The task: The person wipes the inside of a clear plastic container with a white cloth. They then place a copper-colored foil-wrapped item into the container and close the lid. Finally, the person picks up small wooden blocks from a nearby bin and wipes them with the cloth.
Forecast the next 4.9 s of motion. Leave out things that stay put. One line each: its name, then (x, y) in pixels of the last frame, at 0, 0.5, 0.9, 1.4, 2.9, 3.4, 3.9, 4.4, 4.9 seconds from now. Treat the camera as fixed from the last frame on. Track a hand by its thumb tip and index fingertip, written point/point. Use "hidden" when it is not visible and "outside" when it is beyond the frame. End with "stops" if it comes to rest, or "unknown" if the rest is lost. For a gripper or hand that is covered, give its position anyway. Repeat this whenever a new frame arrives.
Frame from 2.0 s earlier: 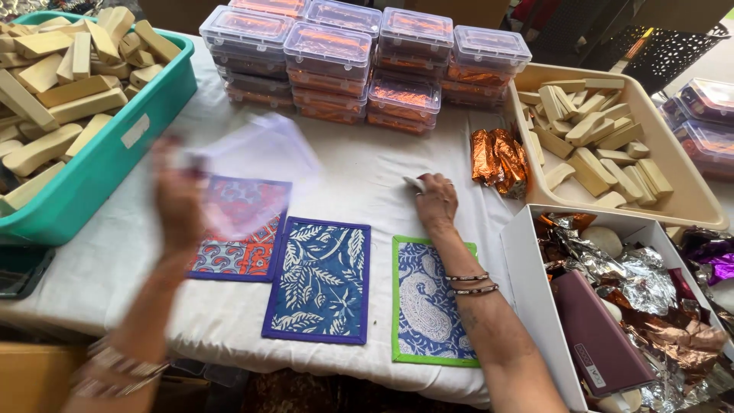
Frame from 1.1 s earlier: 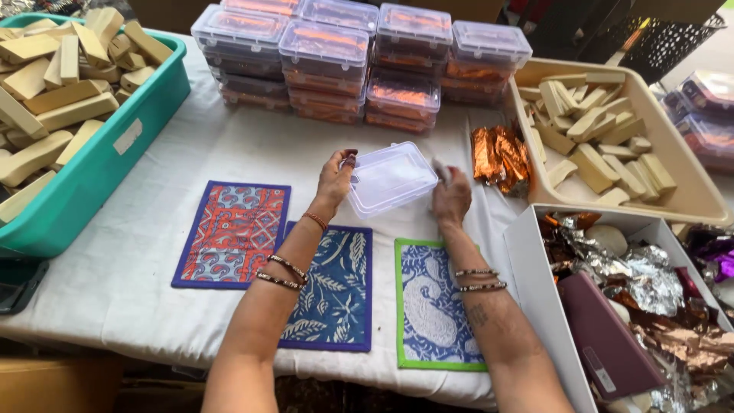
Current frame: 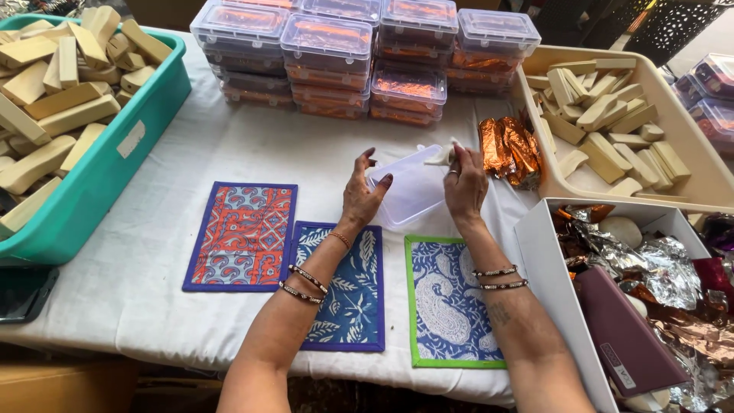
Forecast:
clear plastic container: (409, 186) (409, 192) (414, 187) (407, 192) (405, 177) (418, 181) (412, 187) (383, 162) (411, 169)
white cloth: (443, 157) (392, 164) (450, 137) (438, 141) (464, 146) (369, 172) (453, 144) (432, 160) (455, 144)
left hand: (391, 175)/(375, 154) (389, 185)/(380, 167) (386, 179)/(383, 155) (380, 175)/(383, 164) (380, 176)/(353, 145) (390, 188)/(377, 163) (391, 187)/(379, 156) (361, 161)/(345, 149) (395, 180)/(385, 164)
right hand: (452, 159)/(450, 150) (405, 178)/(408, 155) (459, 157)/(451, 153) (451, 159)/(430, 155) (451, 157)/(453, 147) (381, 191)/(385, 160) (464, 158)/(446, 154) (445, 159)/(424, 154) (450, 162)/(429, 155)

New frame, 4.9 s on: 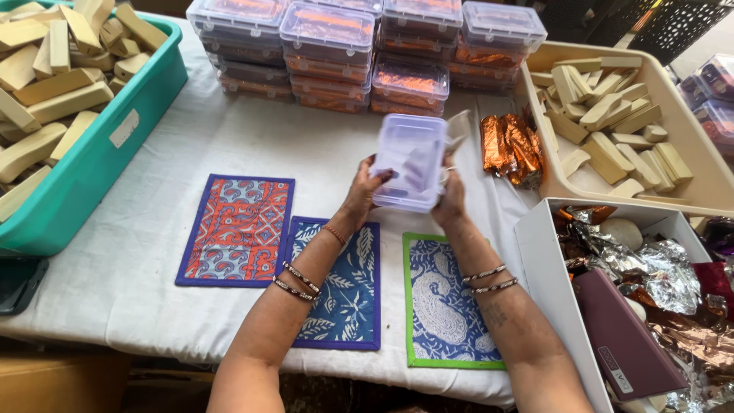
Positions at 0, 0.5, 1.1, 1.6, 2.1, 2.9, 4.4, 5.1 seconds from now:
clear plastic container: (409, 162) (383, 143) (430, 176) (415, 183) (417, 175) (419, 176) (433, 179) (421, 191)
white cloth: (455, 138) (440, 144) (353, 195) (435, 145) (465, 140) (468, 141) (368, 167) (452, 141)
left hand: (393, 174)/(383, 157) (375, 166)/(338, 136) (400, 185)/(388, 150) (401, 183)/(390, 157) (398, 179)/(379, 152) (399, 180)/(384, 151) (392, 180)/(389, 168) (388, 172)/(387, 161)
right hand: (450, 156)/(429, 148) (429, 156)/(427, 148) (368, 189)/(366, 160) (450, 153)/(455, 138) (469, 157)/(471, 136) (469, 155)/(461, 155) (383, 184)/(376, 161) (471, 155)/(456, 148)

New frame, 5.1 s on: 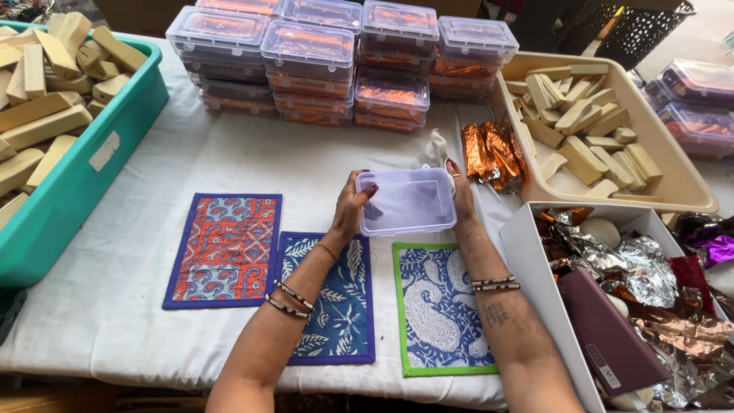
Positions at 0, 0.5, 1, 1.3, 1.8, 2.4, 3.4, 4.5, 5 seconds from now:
clear plastic container: (406, 201) (369, 173) (402, 179) (372, 158) (397, 194) (388, 184) (395, 185) (400, 191) (388, 188)
white cloth: (434, 150) (421, 191) (436, 157) (409, 186) (436, 163) (419, 152) (428, 148) (440, 155) (430, 163)
left hand: (373, 183)/(371, 173) (333, 168)/(330, 163) (395, 201)/(373, 169) (369, 178)/(341, 156) (378, 189)/(353, 158) (374, 185)/(356, 161) (380, 191)/(366, 167) (378, 193)/(368, 167) (355, 174)/(354, 163)
right hand: (452, 163)/(437, 157) (428, 169)/(416, 158) (427, 168)/(424, 158) (398, 183)/(400, 167) (425, 165)/(435, 160) (411, 173)/(419, 152) (431, 170)/(437, 149) (449, 163)/(438, 155) (434, 171)/(422, 157)

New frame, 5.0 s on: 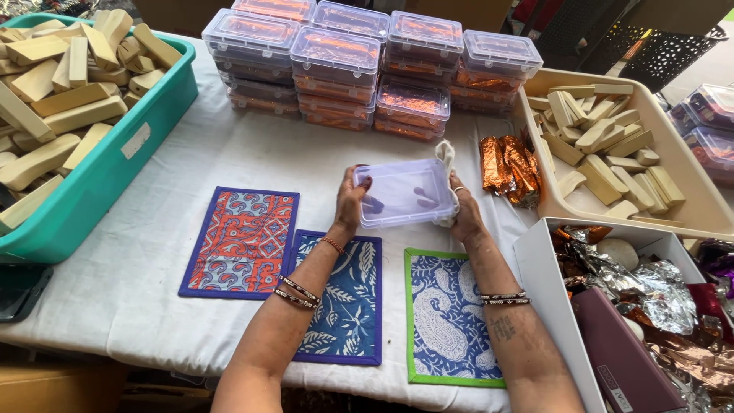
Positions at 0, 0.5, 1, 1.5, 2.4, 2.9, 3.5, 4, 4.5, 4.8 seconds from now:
clear plastic container: (403, 194) (423, 196) (412, 200) (405, 197) (416, 206) (386, 178) (407, 199) (403, 183) (383, 147) (388, 135)
white cloth: (446, 172) (379, 170) (447, 159) (445, 174) (450, 165) (436, 164) (430, 162) (448, 195) (444, 173) (463, 154)
left hand: (370, 178)/(370, 168) (382, 183)/(374, 169) (391, 191)/(383, 177) (373, 177)/(373, 169) (384, 184)/(387, 177) (357, 171)/(349, 165) (386, 185)/(377, 175) (366, 171)/(366, 165) (368, 174)/(351, 154) (376, 176)/(361, 158)
right hand: (449, 180)/(438, 165) (398, 190)/(403, 166) (452, 173)/(450, 168) (453, 178)/(441, 159) (465, 170)/(446, 157) (437, 178)/(439, 163) (438, 180)/(442, 162) (457, 175)/(436, 167) (450, 180)/(458, 169) (464, 175)/(471, 159)

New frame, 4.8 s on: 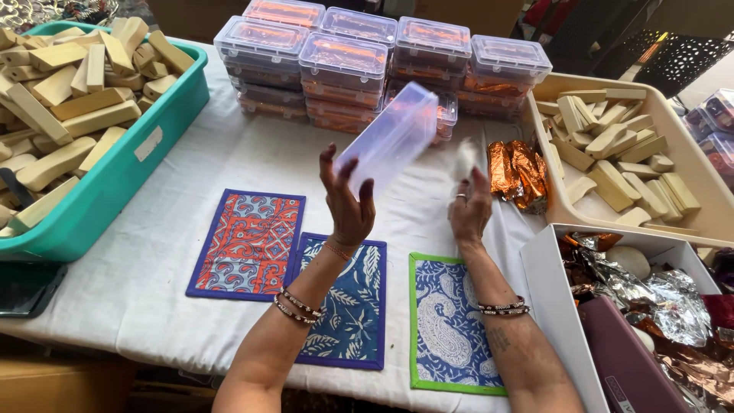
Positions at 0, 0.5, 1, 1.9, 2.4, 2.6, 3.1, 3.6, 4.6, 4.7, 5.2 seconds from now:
clear plastic container: (388, 140) (425, 204) (415, 202) (430, 212) (407, 179) (430, 189) (381, 152) (425, 194) (408, 193) (411, 196) (397, 187)
white cloth: (466, 159) (370, 194) (458, 160) (453, 164) (444, 196) (471, 180) (417, 197) (477, 162) (455, 190) (457, 182) (446, 192)
left hand: (376, 180)/(361, 163) (390, 197)/(383, 184) (387, 187)/(383, 178) (384, 191)/(391, 178) (369, 175)/(361, 172) (411, 200)/(398, 179) (380, 181)/(347, 159) (403, 202)/(371, 159) (388, 186)/(374, 162) (391, 187)/(376, 165) (379, 184)/(365, 164)
right hand: (466, 180)/(474, 165) (380, 208)/(375, 181) (461, 175)/(455, 168) (472, 171)/(449, 165) (461, 175)/(445, 163) (478, 173)/(452, 162) (422, 184)/(419, 175) (463, 171)/(469, 169) (468, 178)/(452, 170) (468, 178)/(449, 169) (455, 177)/(433, 172)

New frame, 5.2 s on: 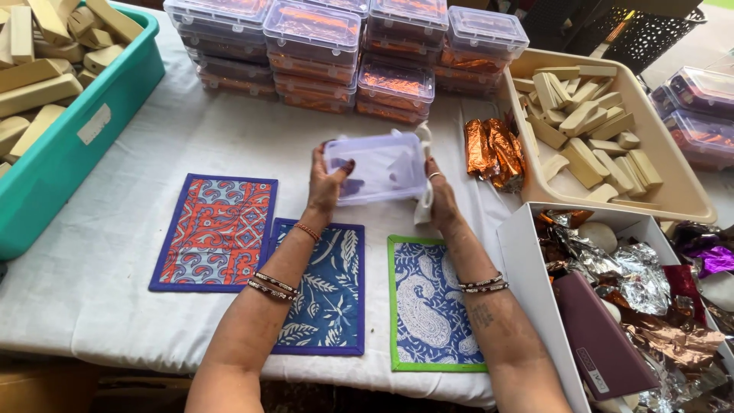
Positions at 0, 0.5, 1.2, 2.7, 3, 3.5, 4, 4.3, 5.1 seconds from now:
clear plastic container: (375, 168) (376, 166) (379, 168) (382, 171) (386, 180) (392, 185) (388, 188) (394, 186) (395, 175)
white cloth: (424, 172) (427, 163) (425, 175) (426, 173) (431, 169) (350, 166) (437, 134) (330, 180) (431, 145)
left hand: (356, 164)/(341, 144) (419, 209)/(411, 188) (518, 320)/(519, 316) (361, 173)/(339, 140) (370, 185)/(355, 161) (362, 184)/(363, 181) (370, 186)/(367, 168) (357, 183)/(365, 180) (372, 182)/(362, 153)
right hand: (434, 157)/(411, 152) (422, 162)/(416, 159) (423, 162)/(417, 159) (426, 162)/(418, 159) (429, 160)/(428, 166) (363, 183)/(361, 156) (440, 158)/(440, 133) (351, 192)/(343, 167) (445, 159)/(430, 147)

